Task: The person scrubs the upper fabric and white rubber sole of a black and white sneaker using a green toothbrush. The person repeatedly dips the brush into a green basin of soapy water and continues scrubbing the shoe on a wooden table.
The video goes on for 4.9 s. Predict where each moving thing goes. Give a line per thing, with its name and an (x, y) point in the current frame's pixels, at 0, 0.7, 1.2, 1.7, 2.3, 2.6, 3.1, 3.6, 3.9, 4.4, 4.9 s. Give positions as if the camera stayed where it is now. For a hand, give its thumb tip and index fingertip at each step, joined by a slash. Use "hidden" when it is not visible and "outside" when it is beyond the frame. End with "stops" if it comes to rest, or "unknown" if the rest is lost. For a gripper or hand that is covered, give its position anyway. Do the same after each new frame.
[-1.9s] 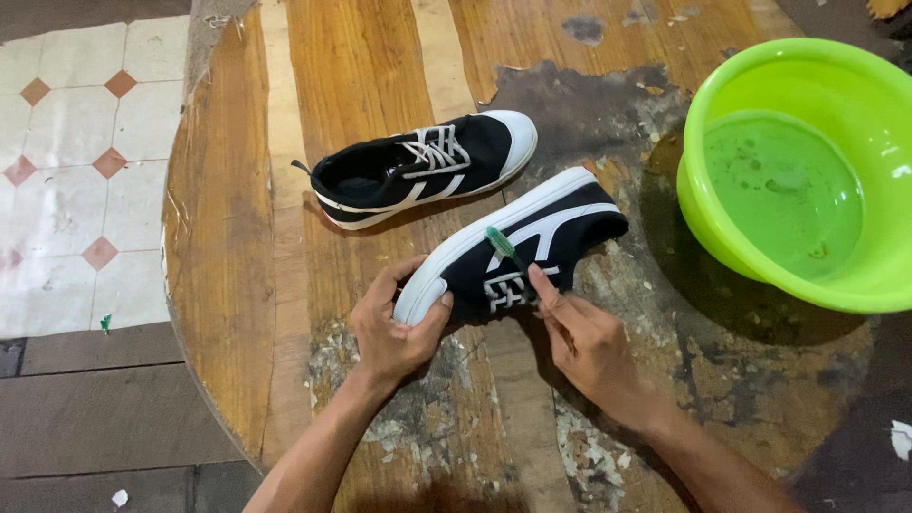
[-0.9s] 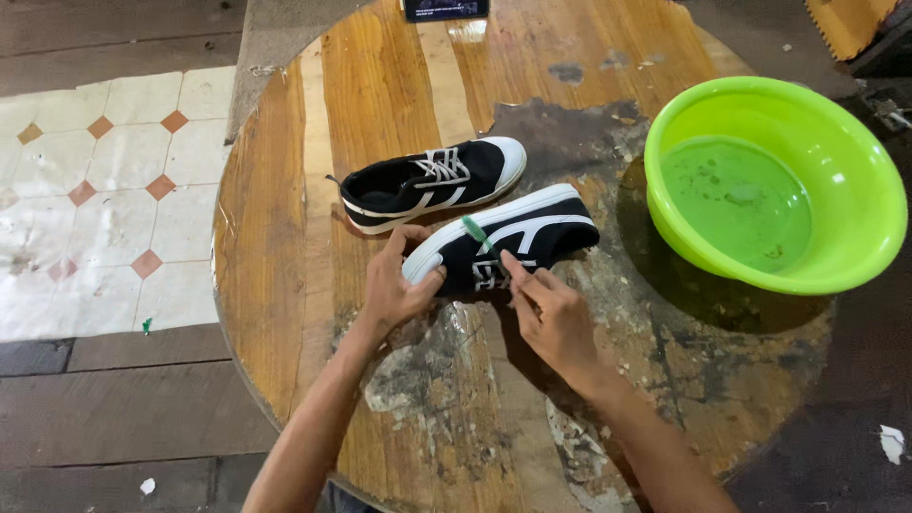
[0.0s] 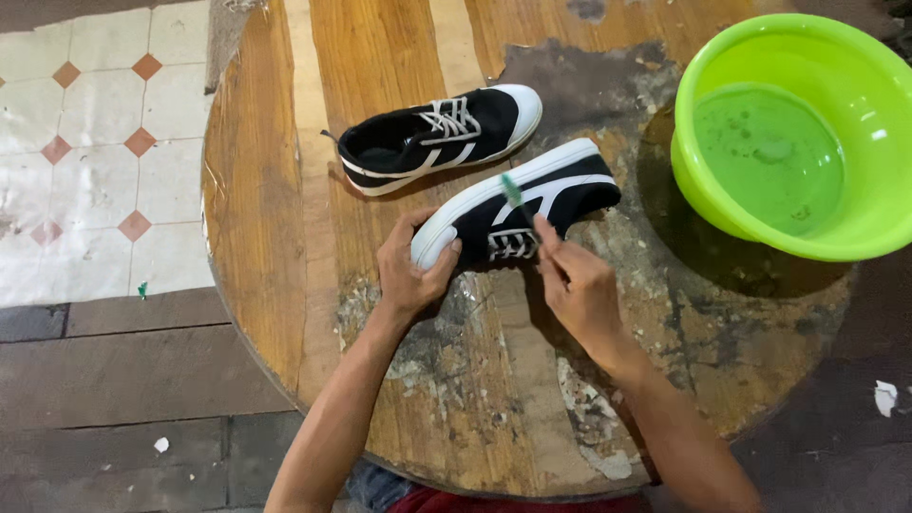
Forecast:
green toothbrush: (527, 212) (532, 219) (484, 243) (542, 211) (529, 218) (529, 217) (477, 250) (499, 250) (562, 216) (532, 229) (507, 244)
left hand: (456, 241)/(436, 212) (456, 251)/(437, 220) (453, 246)/(441, 215) (453, 246)/(438, 212) (443, 234)/(434, 207) (441, 230)/(429, 200) (411, 224)/(421, 204) (410, 219)/(423, 202) (479, 278)/(433, 188) (476, 284)/(453, 216) (465, 261)/(435, 207)
right hand: (537, 257)/(525, 242) (536, 258)/(527, 251) (511, 269)/(505, 276) (542, 258)/(534, 253) (539, 260)/(531, 260) (552, 264)/(540, 237) (499, 289)/(478, 266) (524, 287)/(504, 270) (583, 252)/(572, 223) (558, 264)/(540, 246) (548, 274)/(542, 277)

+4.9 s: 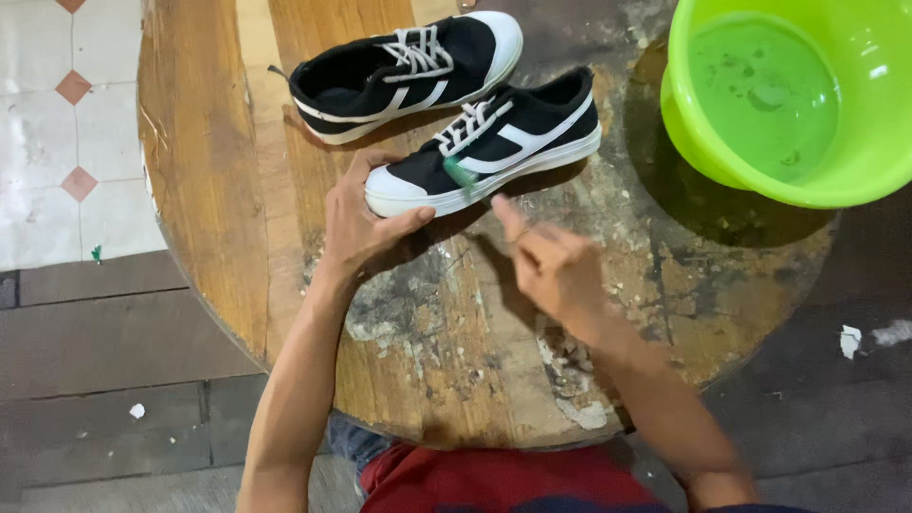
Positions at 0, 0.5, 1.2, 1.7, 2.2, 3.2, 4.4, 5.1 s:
black and white sneaker: (487, 148) (486, 147) (488, 149) (458, 162) (444, 196) (464, 154) (498, 174) (490, 165)
green toothbrush: (482, 192) (533, 152) (501, 168) (508, 178) (638, 48) (669, 88) (482, 225) (592, 147)
left hand: (436, 212)/(401, 152) (433, 205)/(391, 155) (433, 207)/(392, 156) (411, 224)/(363, 178) (374, 240)/(350, 208) (406, 211)/(375, 188) (449, 238)/(423, 194) (435, 224)/(412, 198)
right hand: (526, 224)/(520, 228) (541, 210)/(535, 213) (519, 220)/(518, 239) (533, 221)/(530, 210) (661, 54)/(662, 36) (676, 126)/(675, 90) (534, 254)/(506, 232) (591, 205)/(581, 172)

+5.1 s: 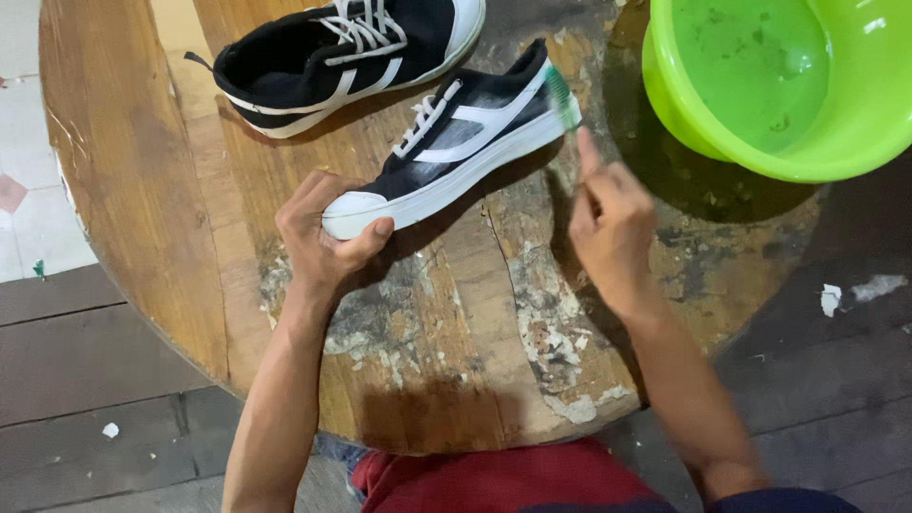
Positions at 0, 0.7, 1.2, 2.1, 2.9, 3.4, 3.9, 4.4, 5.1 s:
black and white sneaker: (456, 147) (463, 151) (465, 153) (467, 153) (468, 166) (466, 170) (463, 170) (464, 170) (466, 161)
green toothbrush: (573, 118) (559, 135) (553, 123) (587, 110) (523, 130) (512, 137) (498, 154) (465, 199) (422, 241)
left hand: (397, 221)/(369, 190) (403, 229)/(373, 194) (405, 232)/(376, 195) (407, 237)/(379, 200) (412, 244)/(382, 206) stops
right hand: (573, 185)/(562, 148) (588, 187)/(578, 163) (583, 175)/(564, 161) (586, 174)/(575, 157) (539, 205)/(513, 166) (537, 205)/(508, 173) (521, 224)/(508, 224) (506, 253)/(478, 234) (480, 279)/(460, 280)

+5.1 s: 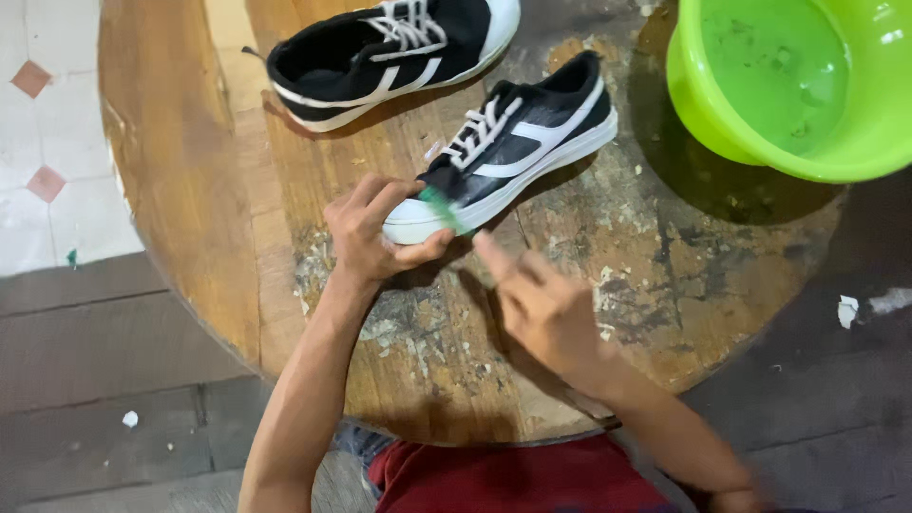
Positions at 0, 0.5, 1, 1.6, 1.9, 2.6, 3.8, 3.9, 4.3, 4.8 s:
black and white sneaker: (504, 151) (501, 147) (496, 143) (486, 137) (486, 138) (495, 142) (498, 153) stops
green toothbrush: (460, 225) (546, 160) (510, 172) (521, 138) (524, 140) (620, 104) (607, 115) (621, 103) (595, 114) (593, 140)
left hand: (454, 230)/(424, 194) (446, 222)/(420, 190) (443, 208)/(415, 187) (424, 190)/(404, 187) (417, 191)/(403, 186) (429, 206)/(406, 188) (435, 216)/(410, 189) stops
right hand: (515, 263)/(496, 263) (552, 222)/(532, 205) (541, 218)/(523, 188) (545, 190)/(531, 153) (553, 187)/(538, 150) (615, 170)/(606, 164) (623, 165)/(619, 193) (624, 164)/(618, 190) (614, 165)/(609, 176) (614, 196)/(612, 209)

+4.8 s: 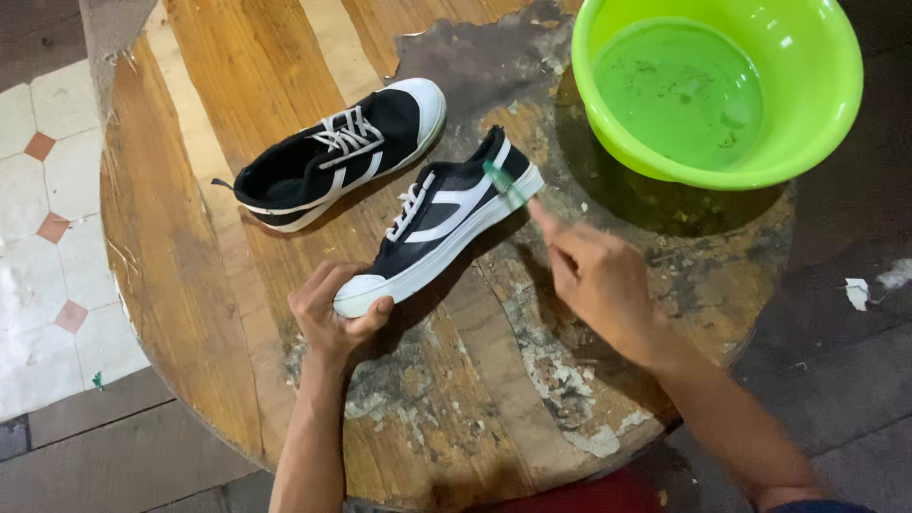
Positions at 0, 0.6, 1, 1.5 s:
green toothbrush: (520, 197) (498, 195) (452, 249) (476, 246)
left hand: (395, 296)/(372, 272) (402, 302)/(373, 276) (407, 311)/(374, 280) (409, 314)/(374, 281)
right hand: (551, 242)/(553, 252) (525, 253)/(510, 240) (505, 281)/(475, 252) (515, 287)/(503, 283)

